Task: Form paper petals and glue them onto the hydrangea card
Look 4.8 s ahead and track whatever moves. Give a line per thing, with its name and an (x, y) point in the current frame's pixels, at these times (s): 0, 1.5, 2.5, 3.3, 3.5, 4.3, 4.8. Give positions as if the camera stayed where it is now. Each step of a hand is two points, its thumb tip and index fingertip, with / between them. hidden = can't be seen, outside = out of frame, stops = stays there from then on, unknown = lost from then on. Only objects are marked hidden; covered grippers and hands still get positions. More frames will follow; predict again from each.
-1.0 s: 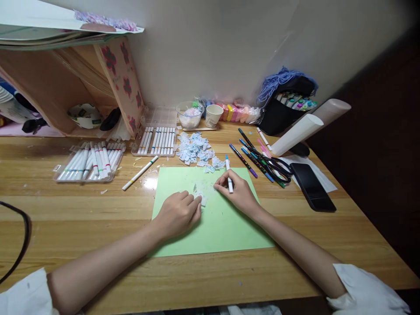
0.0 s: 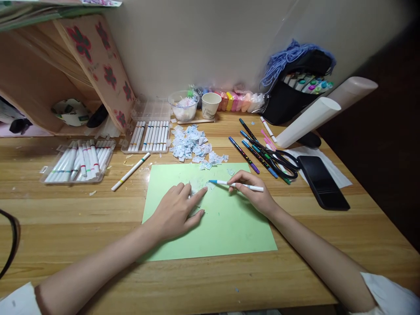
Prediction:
white marker with blue tip: (236, 186) (239, 188) (224, 187) (215, 189) (217, 185) (218, 191) (221, 187)
small bunch of white paper scraps: (198, 187) (198, 188) (196, 198) (191, 199) stops
left hand: (203, 211)/(207, 189) (202, 210)/(207, 189) (191, 196)/(193, 188) (190, 201)/(193, 189) stops
right hand: (234, 182)/(230, 185) (236, 183)/(232, 187) (219, 198)/(209, 192) (214, 189)/(208, 190) (214, 187)/(208, 188) (215, 189)/(210, 192) (218, 186)/(212, 189)

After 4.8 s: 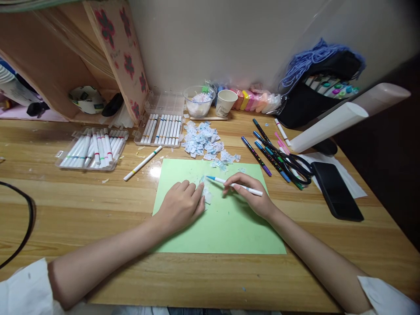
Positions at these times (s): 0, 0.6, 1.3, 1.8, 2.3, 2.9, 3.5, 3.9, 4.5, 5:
blue-tinted paper petal: (203, 181) (205, 180) (204, 179) (205, 180) (207, 172) (207, 168) stops
left hand: (203, 198)/(205, 187) (204, 197)/(204, 186) (204, 197)/(204, 186) (204, 197)/(204, 186) (203, 196)/(204, 177) (207, 202)/(207, 194) (204, 197)/(206, 184) (205, 199)/(206, 183) unknown
right hand: (231, 184)/(225, 186) (230, 185)/(223, 186) (233, 187)/(227, 189) (233, 189)/(227, 193) (220, 193)/(210, 182) (234, 185)/(227, 193) (231, 184)/(223, 190) (229, 184)/(221, 189) (231, 181)/(222, 186) (233, 180)/(225, 186)

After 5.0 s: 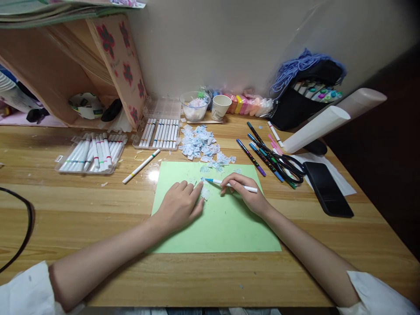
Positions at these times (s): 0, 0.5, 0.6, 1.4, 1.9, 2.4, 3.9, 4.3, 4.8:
white marker with blue tip: (232, 186) (233, 187) (235, 185) (229, 188) (236, 186) (225, 181) (233, 193) (235, 196) (240, 190)
left hand: (202, 199)/(202, 185) (202, 199)/(202, 184) (202, 199)/(202, 185) (201, 196)/(202, 181) (201, 196)/(202, 181) (202, 205)/(203, 204) (204, 203)/(205, 196) stops
right hand: (228, 181)/(221, 187) (230, 181)/(224, 188) (231, 180)/(225, 187) (227, 184)/(221, 190) (232, 181)/(226, 189) (220, 187)/(212, 180) (228, 193)/(218, 196) (230, 193)/(221, 198) (234, 187)/(224, 191)

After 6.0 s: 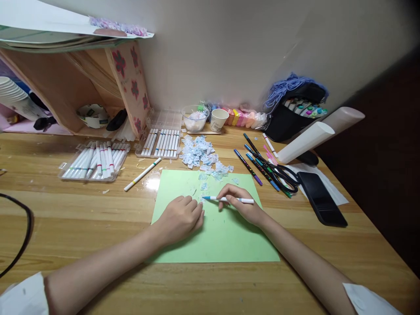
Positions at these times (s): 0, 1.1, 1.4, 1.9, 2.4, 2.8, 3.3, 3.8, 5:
white marker with blue tip: (228, 199) (230, 202) (233, 197) (220, 207) (217, 200) (217, 199) (217, 194) (218, 193) (220, 199)
left hand: (202, 211)/(200, 211) (201, 210)/(198, 212) (201, 210)/(198, 213) (191, 195)/(190, 196) (197, 203)/(196, 198) (197, 203)/(197, 197) (197, 203)/(198, 196) (197, 203)/(198, 196) (192, 196)/(191, 198)
right hand: (225, 195)/(219, 199) (228, 196)/(221, 205) (230, 191)/(222, 201) (216, 210)/(205, 209) (214, 199)/(208, 195) (213, 198)/(208, 196) (215, 194)/(208, 191) (215, 192)/(210, 190) (217, 197)/(214, 198)

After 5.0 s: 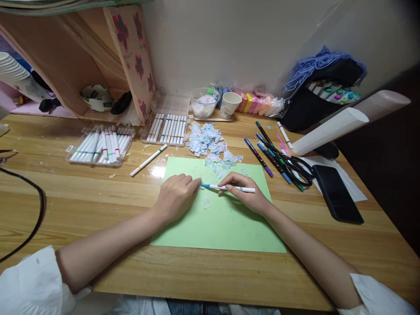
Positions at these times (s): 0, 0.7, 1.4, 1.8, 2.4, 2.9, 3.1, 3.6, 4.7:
white marker with blue tip: (228, 188) (228, 192) (230, 188) (243, 180) (234, 190) (238, 181) (238, 180) (235, 181) (246, 175)
small pale paper petal: (206, 203) (206, 203) (206, 203) (206, 203) (206, 196) (210, 180) (210, 180) (210, 180) hidden
left hand: (198, 184)/(197, 186) (198, 186)/(199, 187) (197, 181)/(197, 180) (204, 194)/(200, 195) (204, 191)/(199, 190) (203, 194)/(208, 184) (202, 194)/(207, 184) (203, 194)/(207, 185) (208, 183)/(204, 178)
right hand: (224, 186)/(221, 187) (224, 191)/(220, 192) (226, 186)/(222, 187) (241, 172)/(234, 178) (232, 181)/(226, 192) (238, 170)/(230, 180) (238, 171)/(230, 178) (235, 173)/(228, 180) (251, 164)/(239, 174)

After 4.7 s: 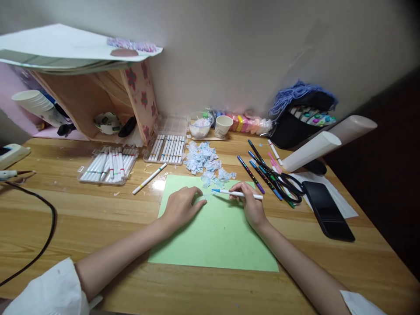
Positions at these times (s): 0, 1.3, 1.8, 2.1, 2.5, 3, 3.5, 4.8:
white marker with blue tip: (238, 193) (231, 195) (214, 208) (211, 207) (210, 207) (212, 207) stops
small white paper scrap: (204, 199) (183, 205) (185, 207) (186, 204) (188, 198) stops
left hand: (204, 200)/(200, 196) (180, 207)/(178, 206) (184, 203)/(178, 199) (183, 203)/(180, 200) (184, 197)/(180, 197) stops
right hand: (242, 184)/(231, 192) (230, 191)/(224, 193) (211, 206)/(207, 208) (207, 206)/(204, 208) (207, 207)/(203, 208) (208, 209)/(203, 209) (209, 207)/(204, 208) (210, 209)/(206, 211)

